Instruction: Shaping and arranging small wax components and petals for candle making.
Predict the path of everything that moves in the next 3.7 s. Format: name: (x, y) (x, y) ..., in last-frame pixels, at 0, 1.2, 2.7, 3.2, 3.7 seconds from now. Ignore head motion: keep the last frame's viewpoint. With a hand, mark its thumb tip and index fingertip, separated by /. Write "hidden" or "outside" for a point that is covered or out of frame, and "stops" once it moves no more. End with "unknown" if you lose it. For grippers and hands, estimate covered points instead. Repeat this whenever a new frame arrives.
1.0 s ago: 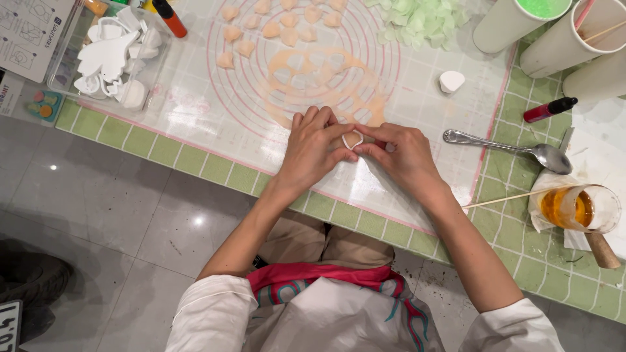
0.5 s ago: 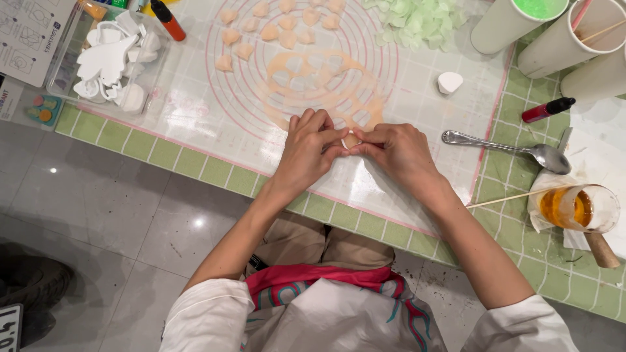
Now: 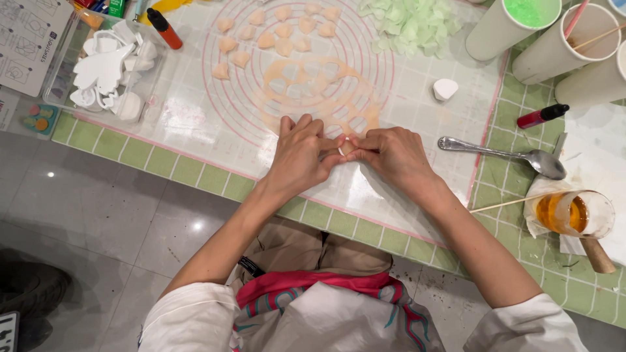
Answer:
left hand: (342, 164)/(342, 146) (338, 148)/(339, 128) (343, 156)/(348, 133) (345, 154)/(353, 140) (343, 146)/(352, 126)
right hand: (350, 156)/(353, 149) (349, 154)/(350, 129) (351, 156)/(360, 130) (354, 155)/(357, 126) (350, 151)/(356, 134)

